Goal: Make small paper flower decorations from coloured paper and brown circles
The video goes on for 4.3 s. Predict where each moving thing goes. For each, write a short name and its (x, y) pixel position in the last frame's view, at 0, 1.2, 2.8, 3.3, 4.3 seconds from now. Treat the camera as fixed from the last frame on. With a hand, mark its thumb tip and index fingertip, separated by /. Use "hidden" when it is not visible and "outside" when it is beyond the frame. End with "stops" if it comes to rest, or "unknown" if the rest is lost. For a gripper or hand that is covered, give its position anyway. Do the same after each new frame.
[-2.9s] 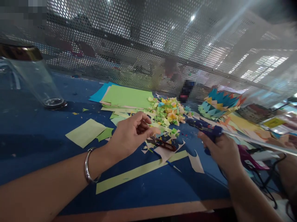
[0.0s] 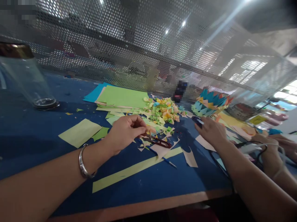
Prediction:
small peach paper cone: (150, 130) (149, 130) (142, 153) stops
blue hot glue gun: (199, 122) (191, 133) (195, 132) (195, 131) (198, 131)
left hand: (148, 129)/(146, 129) (150, 131)/(147, 132) (145, 151)/(139, 156) (141, 144)/(144, 145) (142, 133)/(143, 133)
right hand: (196, 124)/(197, 124) (152, 130)/(154, 135) (203, 138)/(205, 137) (207, 133)/(203, 132) (204, 136)/(204, 134)

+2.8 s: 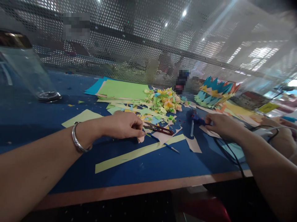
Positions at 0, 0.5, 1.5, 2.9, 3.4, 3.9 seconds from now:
blue hot glue gun: (197, 120) (197, 118) (200, 117) (204, 130) stops
pale pink paper scrap: (194, 146) (194, 146) (194, 146) (189, 143) (145, 109) (128, 111)
brown paper circle: hidden hidden hidden hidden (140, 122) (128, 124)
left hand: (144, 135)/(139, 141) (140, 129)/(143, 131) (140, 118)/(142, 120) (140, 116)/(143, 115) (149, 109)/(150, 120) (132, 113)/(124, 115)
right hand: (206, 125)/(208, 124) (210, 120)/(206, 119) (207, 123)/(207, 122) (192, 149)/(195, 151) (150, 121)/(154, 124) (145, 130)/(147, 132)

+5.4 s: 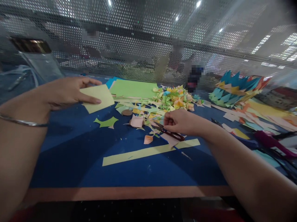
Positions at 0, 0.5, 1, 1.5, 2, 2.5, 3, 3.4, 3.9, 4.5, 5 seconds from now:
dark red thread snips: (169, 133) (166, 130) (160, 122) (165, 121) (161, 113) (155, 102) (155, 104) stops
pale yellow paper square: (97, 98) (126, 88) (132, 103) (140, 112) (143, 107) (136, 109) (134, 108) (135, 108) (135, 109) stops
left hand: (104, 99)/(104, 85) (131, 93)/(132, 82) (141, 100)/(141, 98) (151, 108)/(151, 107) (154, 103)/(155, 102) (148, 107)/(147, 105) (146, 107)/(145, 105) (147, 108)/(146, 106) (148, 109)/(147, 107) (148, 105)/(147, 107) (148, 109)/(146, 108)
right hand: (168, 127)/(168, 128) (169, 130)/(170, 129) (167, 127)/(168, 127) (164, 115)/(167, 116) (158, 109)/(160, 111) (159, 102)/(161, 109) (157, 107)/(159, 112) (157, 107)/(160, 112) (157, 108)/(161, 115) stops

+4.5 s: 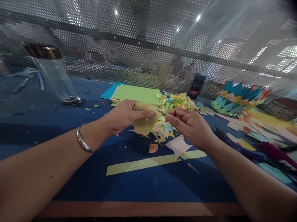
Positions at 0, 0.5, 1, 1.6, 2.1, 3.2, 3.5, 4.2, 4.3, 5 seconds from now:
dark red thread snips: (164, 113) (163, 114) (163, 115) stops
pale yellow paper square: (146, 118) (146, 121) (145, 122) (145, 126) (145, 127) (145, 128) (145, 129) (145, 130) (145, 130) (148, 129)
left hand: (157, 114)/(155, 115) (157, 118)/(154, 117) (157, 118)/(156, 117) (160, 120)/(157, 121) (161, 123)/(158, 125) (160, 122)/(159, 124) (160, 124)/(158, 126) (161, 126)/(158, 128) (162, 126)/(158, 128) (158, 117)/(157, 121)
right hand: (166, 118)/(170, 124) (165, 118)/(169, 125) (165, 119)/(170, 125) (164, 121)/(170, 127) (164, 122)/(169, 128) (165, 121)/(169, 127) (164, 122)/(168, 128) (163, 123)/(168, 128) (163, 124)/(167, 128) (165, 120)/(169, 127)

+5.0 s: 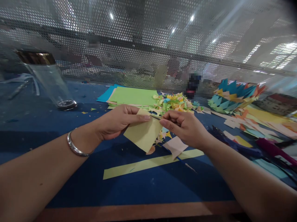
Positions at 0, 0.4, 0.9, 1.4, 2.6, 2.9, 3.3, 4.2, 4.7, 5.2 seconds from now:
pale yellow paper square: (144, 131) (145, 130) (147, 132) (148, 133) (147, 135) stops
left hand: (153, 118)/(152, 123) (153, 118)/(151, 124) (155, 120)/(153, 125) (157, 122)/(155, 125) (156, 121)/(155, 127) (156, 122)/(153, 128) (154, 120)/(154, 124) (155, 123)/(155, 128) (156, 124)/(155, 129) (154, 121)/(156, 127)

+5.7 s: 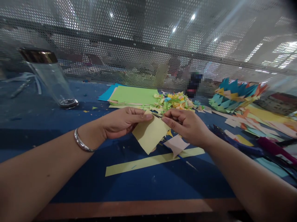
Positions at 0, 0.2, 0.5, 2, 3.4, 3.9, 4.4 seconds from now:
dark red thread snips: (160, 117) (159, 117) (159, 118) (161, 115) (166, 115) stops
pale yellow paper square: (150, 133) (151, 133) (153, 137) (116, 132) (109, 127) stops
left hand: (154, 117)/(157, 121) (155, 118)/(157, 123) (158, 122)/(162, 124) (129, 124)/(128, 128) (146, 108)/(142, 108) (155, 129)/(154, 129) (152, 128)/(152, 131)
right hand: (162, 121)/(164, 126) (161, 120)/(165, 126) (161, 121)/(163, 127) (162, 118)/(167, 123) (165, 119)/(172, 121) stops

